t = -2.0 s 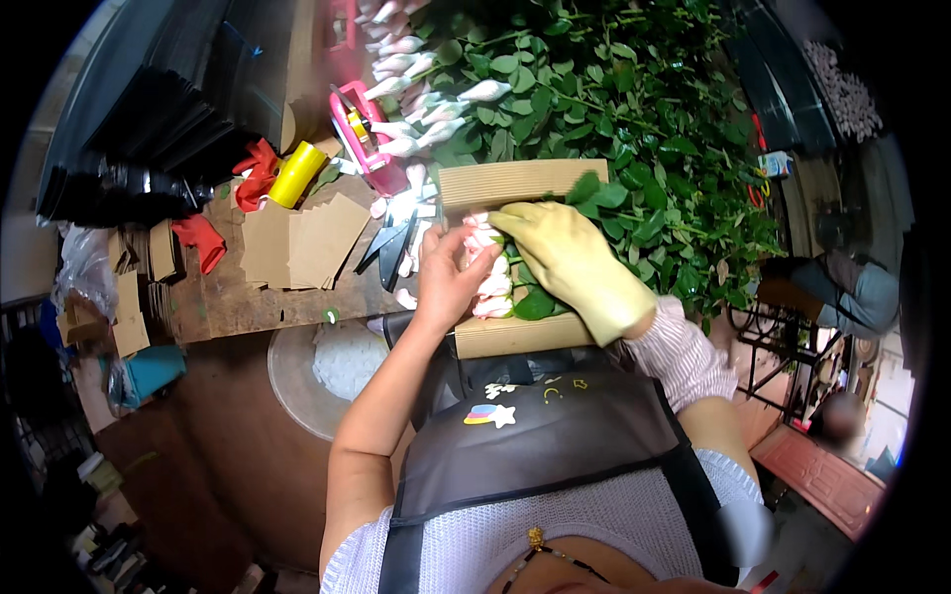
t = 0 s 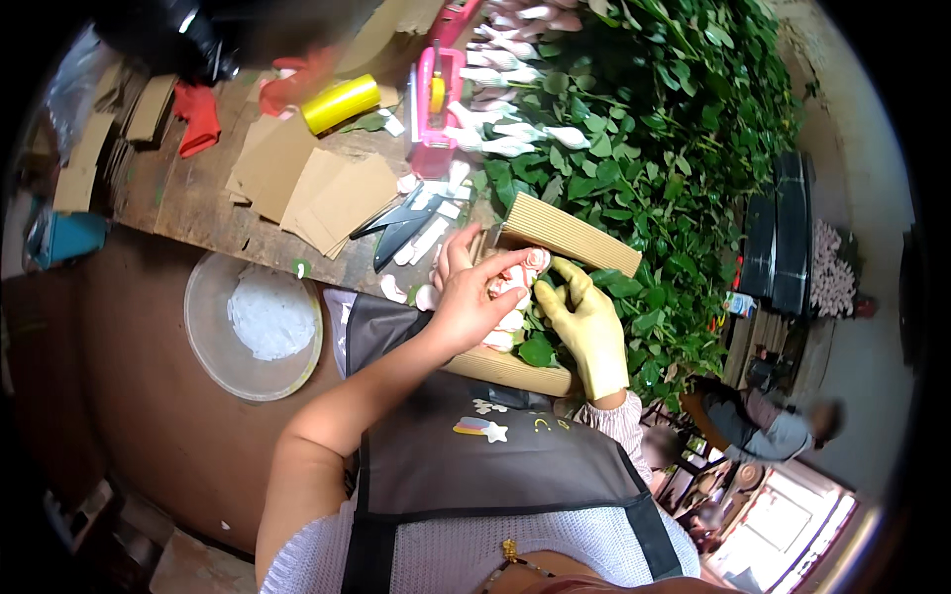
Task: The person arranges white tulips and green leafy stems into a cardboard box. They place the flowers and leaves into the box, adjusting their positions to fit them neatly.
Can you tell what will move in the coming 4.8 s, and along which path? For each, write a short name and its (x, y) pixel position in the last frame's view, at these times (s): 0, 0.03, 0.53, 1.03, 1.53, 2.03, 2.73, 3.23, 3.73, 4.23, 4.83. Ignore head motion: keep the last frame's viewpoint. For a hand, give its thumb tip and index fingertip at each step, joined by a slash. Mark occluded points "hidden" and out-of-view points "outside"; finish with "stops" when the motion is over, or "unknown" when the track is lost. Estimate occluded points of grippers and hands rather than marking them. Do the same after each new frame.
pale pink rose with leafy stem: (535, 260) (537, 261) (544, 271) (642, 301) (679, 370) (575, 319) (785, 483) hidden hidden hidden hidden
pink rose with leafy stem: hidden hidden hidden hidden (650, 307) (537, 299) (503, 275) (492, 278) (489, 278) (502, 285) (518, 288)
large pale pink rose with leafy stem: (574, 138) (574, 138) (574, 138) (574, 138) (574, 138) (574, 138) (574, 138) (574, 138) (574, 138) (574, 138) (527, 351)
white mesh bud sleeve: (566, 137) (566, 137) (566, 137) (566, 137) (566, 137) (566, 137) (566, 137) (566, 137) (566, 137) (566, 137) (504, 362)
left hand: (519, 295)/(519, 257) (519, 294)/(523, 259) (517, 293)/(538, 274) (507, 295)/(515, 257) (497, 284)/(488, 222) (515, 295)/(546, 268) (494, 273)/(508, 252) (480, 278)/(501, 251) (478, 284)/(499, 253) (489, 297)/(512, 256) (582, 381)/(584, 253)
right hand: (540, 291)/(552, 268) (540, 291)/(552, 268) (535, 293)/(551, 272) (649, 319)/(639, 295) (680, 390)/(684, 347) (573, 338)/(583, 302) (762, 478)/(779, 479) (706, 368)/(726, 359) (637, 338)/(640, 330) (662, 225)/(670, 209) (680, 338)/(679, 314)

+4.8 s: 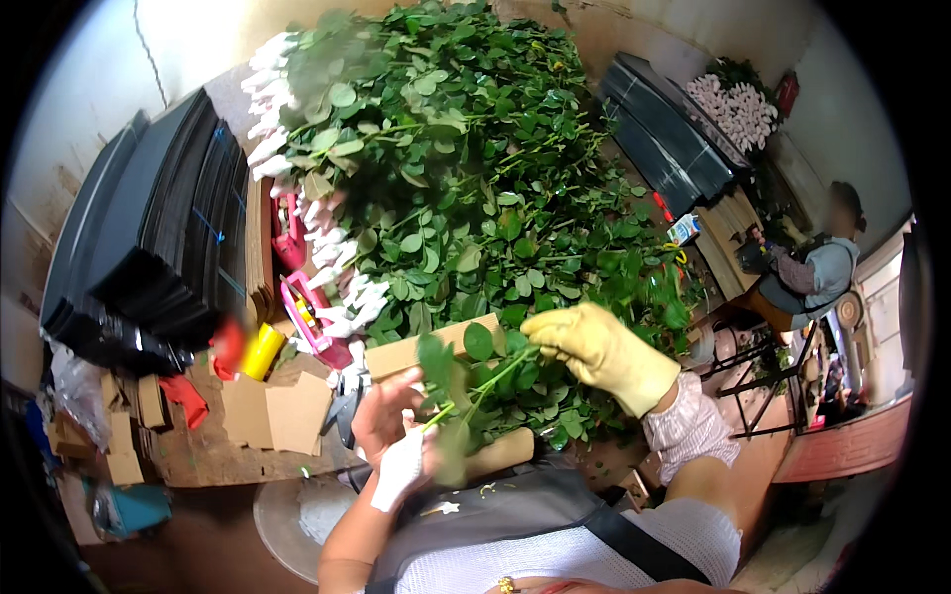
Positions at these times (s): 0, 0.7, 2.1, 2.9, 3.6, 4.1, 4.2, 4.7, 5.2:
large pale pink rose with leafy stem: (407, 453) (444, 384) (410, 386) (410, 386) (410, 386) (410, 380) (414, 379) (413, 383) (403, 388)
white mesh bud sleeve: (398, 468) (307, 456) hidden hidden hidden hidden hidden hidden hidden
left hand: (458, 451)/(370, 378) (260, 455)/(295, 458) (451, 454)/(414, 396) (440, 434)/(419, 401) (434, 412)/(409, 389) (431, 398)/(417, 385) stops
right hand: (571, 345)/(535, 336) (566, 341)/(554, 335) (455, 441)/(467, 433) (470, 422)/(459, 410) (450, 391)/(452, 391) (449, 374)/(447, 370) (449, 374)/(447, 369) (438, 382)/(441, 377) (445, 388)/(422, 376)

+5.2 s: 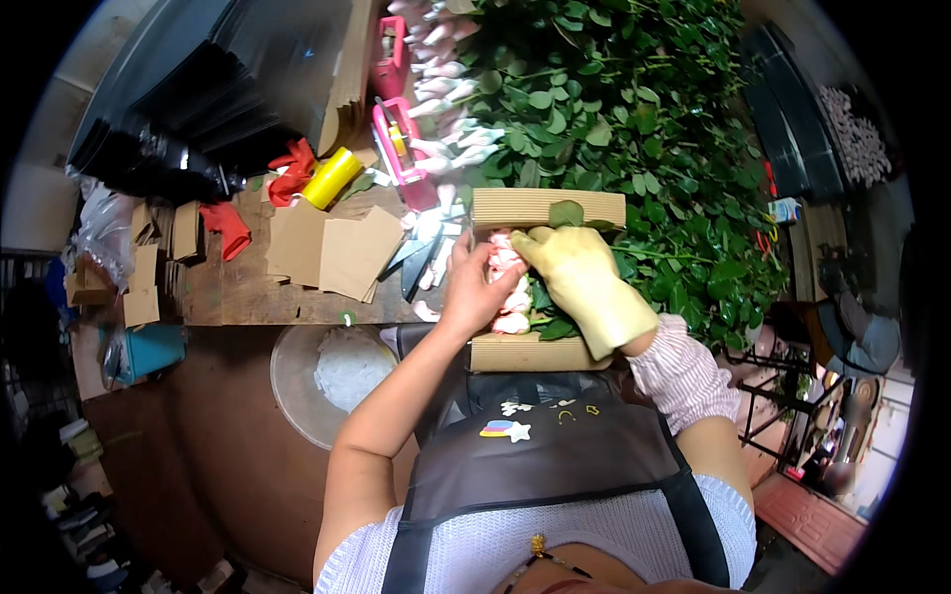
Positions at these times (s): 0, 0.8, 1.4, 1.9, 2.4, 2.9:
small flat cardboard piece: (364, 252) (365, 241) (536, 289) (524, 282) (519, 252) (509, 242)
left hand: (520, 272)/(501, 249) (376, 263)/(341, 223) (466, 279)/(461, 250) (522, 329)/(514, 248) (512, 283)/(513, 239) (518, 325)/(539, 294)
right hand: (544, 259)/(523, 238) (580, 296)/(571, 264) (558, 272)/(559, 288) (576, 344)/(589, 358) (561, 326)/(562, 289) (554, 257)/(556, 245)

